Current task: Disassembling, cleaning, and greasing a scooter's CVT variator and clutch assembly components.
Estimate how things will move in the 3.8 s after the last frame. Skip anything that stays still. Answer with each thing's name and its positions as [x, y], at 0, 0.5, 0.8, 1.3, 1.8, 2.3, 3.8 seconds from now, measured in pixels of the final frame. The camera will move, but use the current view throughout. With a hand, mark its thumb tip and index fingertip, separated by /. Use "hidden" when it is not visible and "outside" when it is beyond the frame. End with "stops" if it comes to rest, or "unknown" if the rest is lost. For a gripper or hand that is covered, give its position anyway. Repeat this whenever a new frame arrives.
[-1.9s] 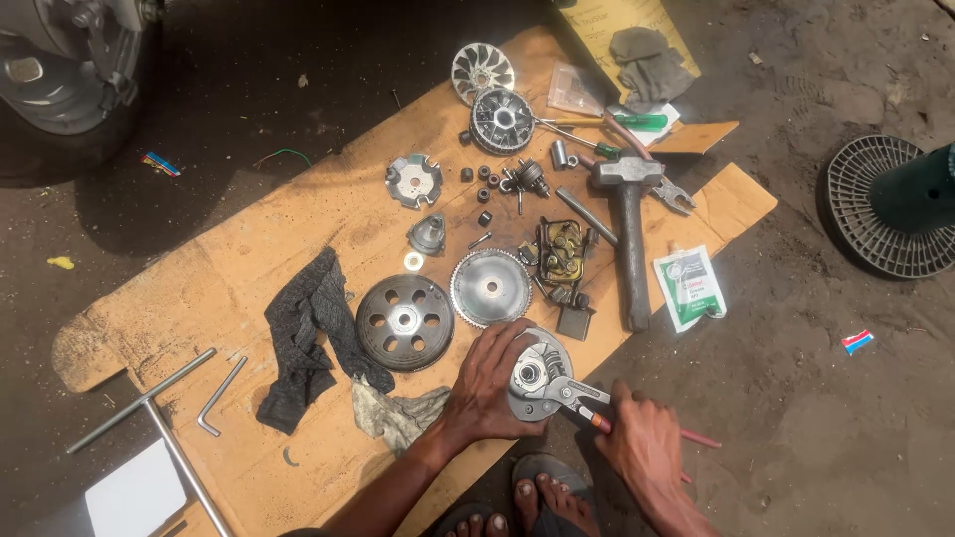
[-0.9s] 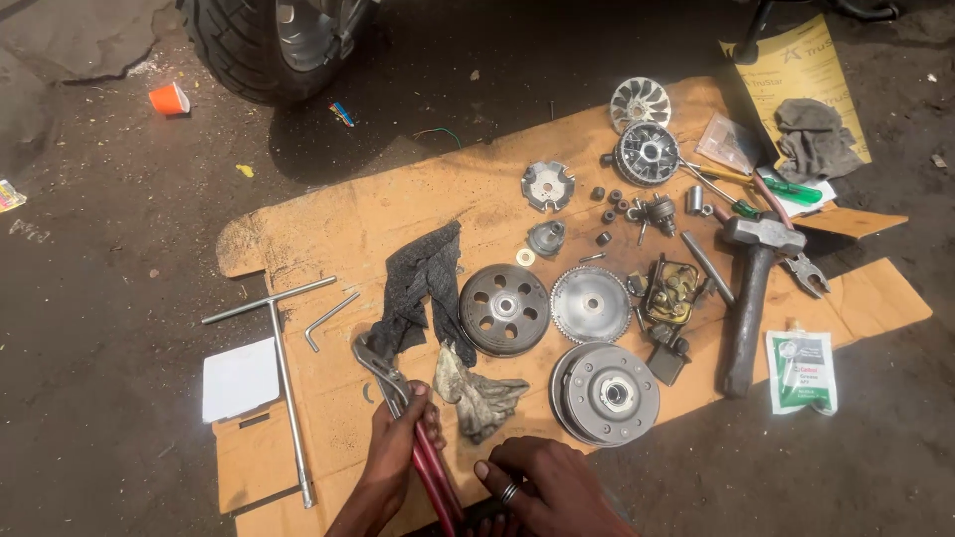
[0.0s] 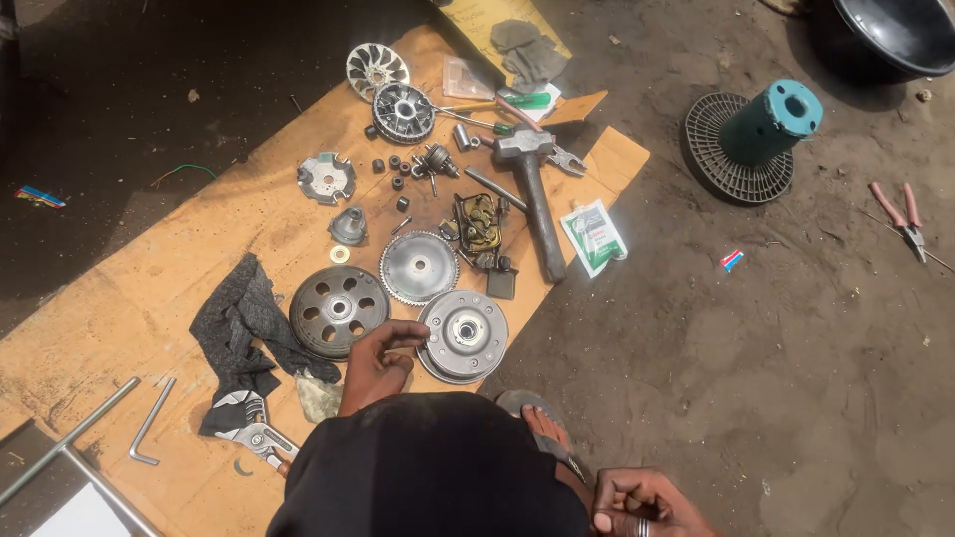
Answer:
round steel clutch pulley assembly: [464, 334] [464, 334] [464, 334] [464, 334] [464, 334] [489, 319] [492, 338]
left hand: [403, 369]/[425, 340] [433, 323]/[423, 310] [446, 317]/[424, 323] [453, 325]/[432, 330] [466, 330]/[450, 331] [467, 326]/[459, 331] [476, 343]/[460, 332]

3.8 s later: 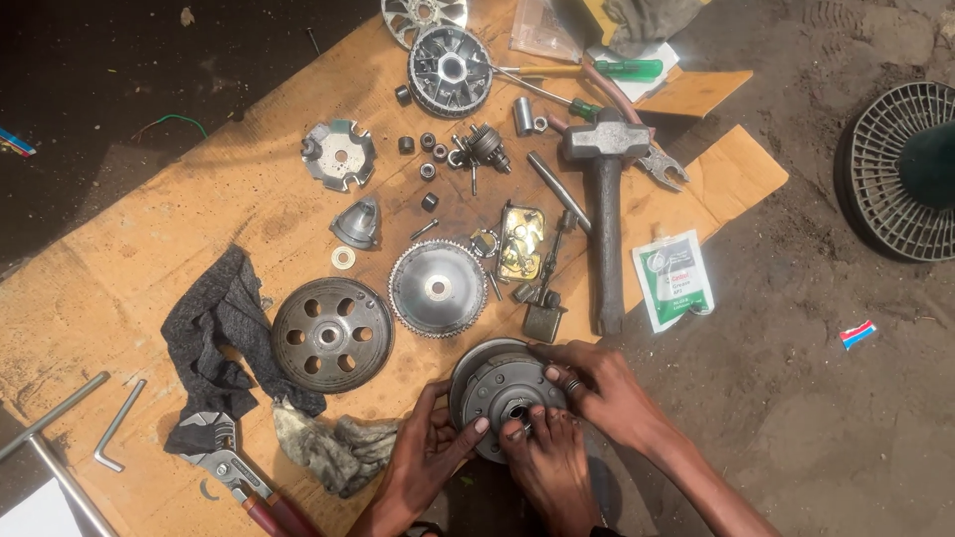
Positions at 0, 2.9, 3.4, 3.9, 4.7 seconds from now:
round steel clutch pulley assembly: [507, 400] hidden hidden [510, 357] [510, 357]
small sledgehammer: [609, 206] [609, 206] [609, 206] [609, 206] [642, 174]
steel chisel rod: [560, 191] hidden hidden [398, 252] [509, 288]

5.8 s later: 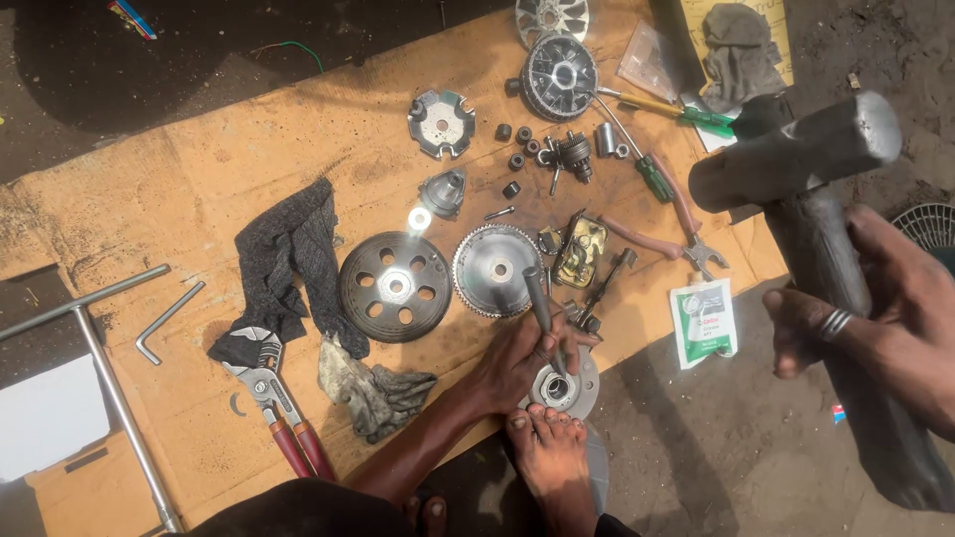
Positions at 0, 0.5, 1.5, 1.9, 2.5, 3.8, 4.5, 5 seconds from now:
small sledgehammer: [828, 268] [678, 335] [766, 241] [782, 361] [846, 373] [693, 341] [714, 383] [750, 401]
steel chisel rod: [545, 319] [588, 339] [579, 342] [570, 336] [574, 342] [572, 355] [568, 321] [566, 337]
left hand: [555, 341]/[558, 345] [588, 352]/[581, 367] [581, 350]/[601, 347] [578, 345]/[587, 355] [581, 352]/[586, 366] [579, 361]/[576, 364] [583, 353]/[585, 332] [578, 354]/[595, 341]
right hand: [766, 303]/[782, 266] [696, 340]/[739, 342] [541, 439]/[534, 411] [791, 327]/[802, 390] [815, 362]/[848, 425] [661, 373]/[678, 383] [596, 405]/[605, 392] [606, 396]/[597, 402]

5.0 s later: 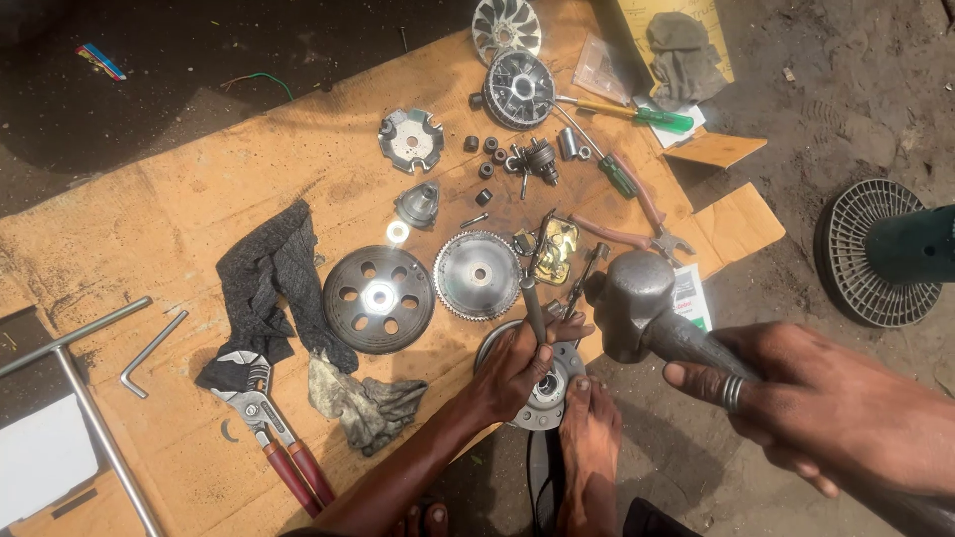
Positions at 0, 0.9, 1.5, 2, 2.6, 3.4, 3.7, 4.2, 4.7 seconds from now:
small sledgehammer: [701, 355] [647, 310] [716, 303] [703, 327] [642, 297] [679, 176] [598, 312] [669, 236] hidden
steel chisel rod: [537, 325] [560, 346] [526, 315] [518, 312] [532, 328] [533, 338] [539, 343] [546, 346] [561, 355]
left hand: [550, 339]/[566, 326] [548, 361]/[562, 341] [545, 333]/[549, 334] [535, 321]/[545, 317] [547, 340]/[556, 317] [548, 354]/[551, 338] [552, 360]/[549, 319] [564, 358]/[567, 327] [565, 365]/[572, 317]
right hand: [583, 379]/[576, 387] [591, 377]/[582, 382] [588, 379]/[588, 375] [581, 422]/[585, 414] [580, 379]/[593, 370] [577, 391]/[587, 367] [579, 385]/[590, 363] [579, 389]/[585, 373] [574, 393]/[585, 369]

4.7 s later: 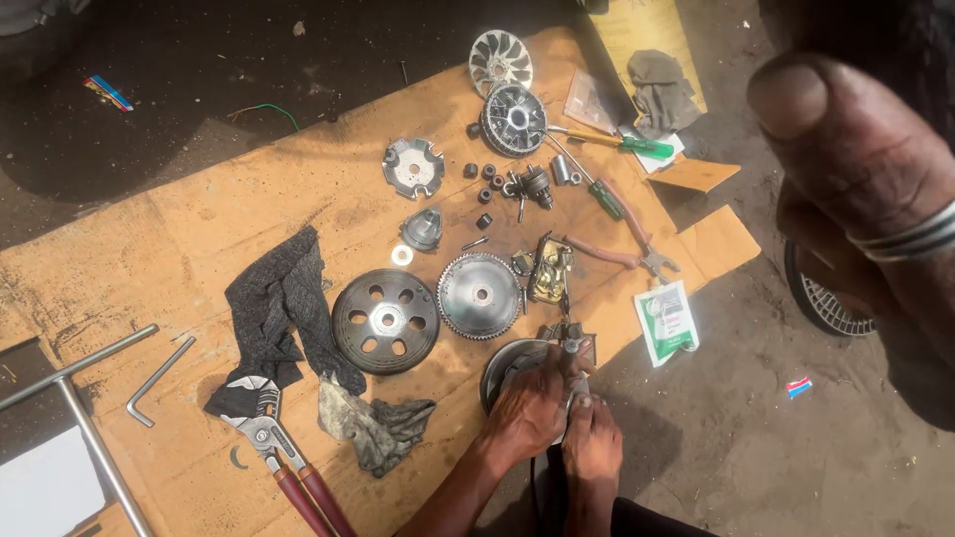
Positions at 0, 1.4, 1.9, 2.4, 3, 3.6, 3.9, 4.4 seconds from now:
small sledgehammer: hidden [699, 359] [666, 328] [684, 291] [723, 285] [774, 305] [674, 328] [690, 364]
steel chisel rod: [569, 370] [557, 344] [561, 350] [566, 353] [562, 355] [566, 357] [578, 354] [582, 371]
left hand: [573, 379]/[577, 335] [575, 365]/[568, 364] [565, 376]/[571, 366] [573, 387]/[572, 365] [562, 386]/[562, 380] [571, 372]/[568, 375] [566, 388]/[578, 375] [584, 401]/[581, 353]
right hand: [577, 415]/[587, 391] [576, 415]/[582, 395] [578, 418]/[589, 401] [577, 429]/[589, 400] [575, 428]/[593, 401] [580, 429]/[593, 400] [581, 427]/[595, 398] [675, 396]/[682, 393]

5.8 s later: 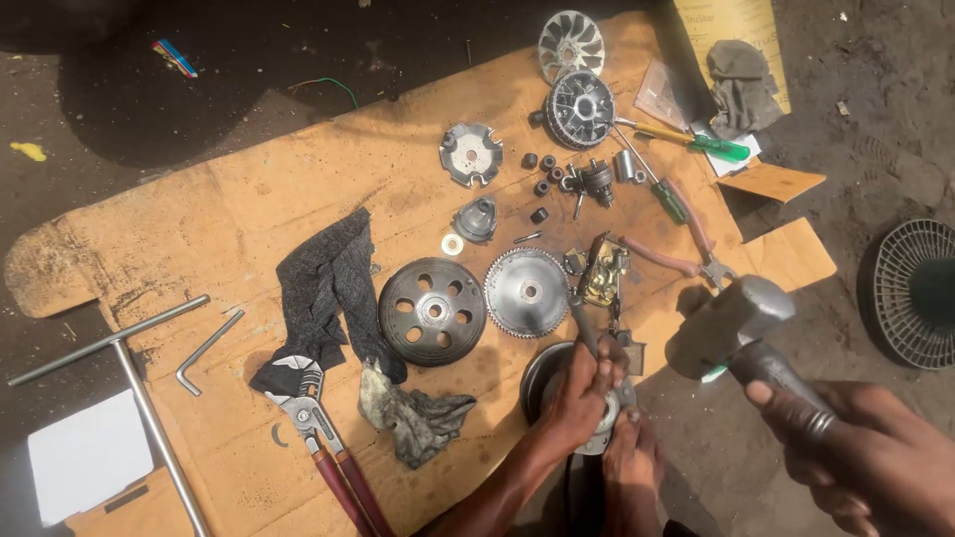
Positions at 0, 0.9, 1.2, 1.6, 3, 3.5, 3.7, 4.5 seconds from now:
small sledgehammer: [771, 380] [746, 404] [740, 410] outside [953, 0] [821, 307] [916, 58] [737, 338]
steel chisel rod: [589, 342] [642, 366] [659, 342] [614, 343] [641, 346] [620, 363] [598, 343] [636, 369]
left hand: [616, 380]/[623, 373] [637, 397]/[660, 332] [640, 389]/[644, 360] [619, 352]/[621, 370] [652, 391]/[641, 342] [635, 403]/[630, 376] [628, 365]/[632, 354] [656, 403]/[640, 365]
right hand: [770, 396]/[789, 415] [634, 421]/[651, 402] [764, 439]/[772, 418] [642, 425]/[647, 413] [633, 422]/[674, 408] [794, 395]/[785, 392] [647, 436]/[632, 422] [755, 361]/[772, 327]

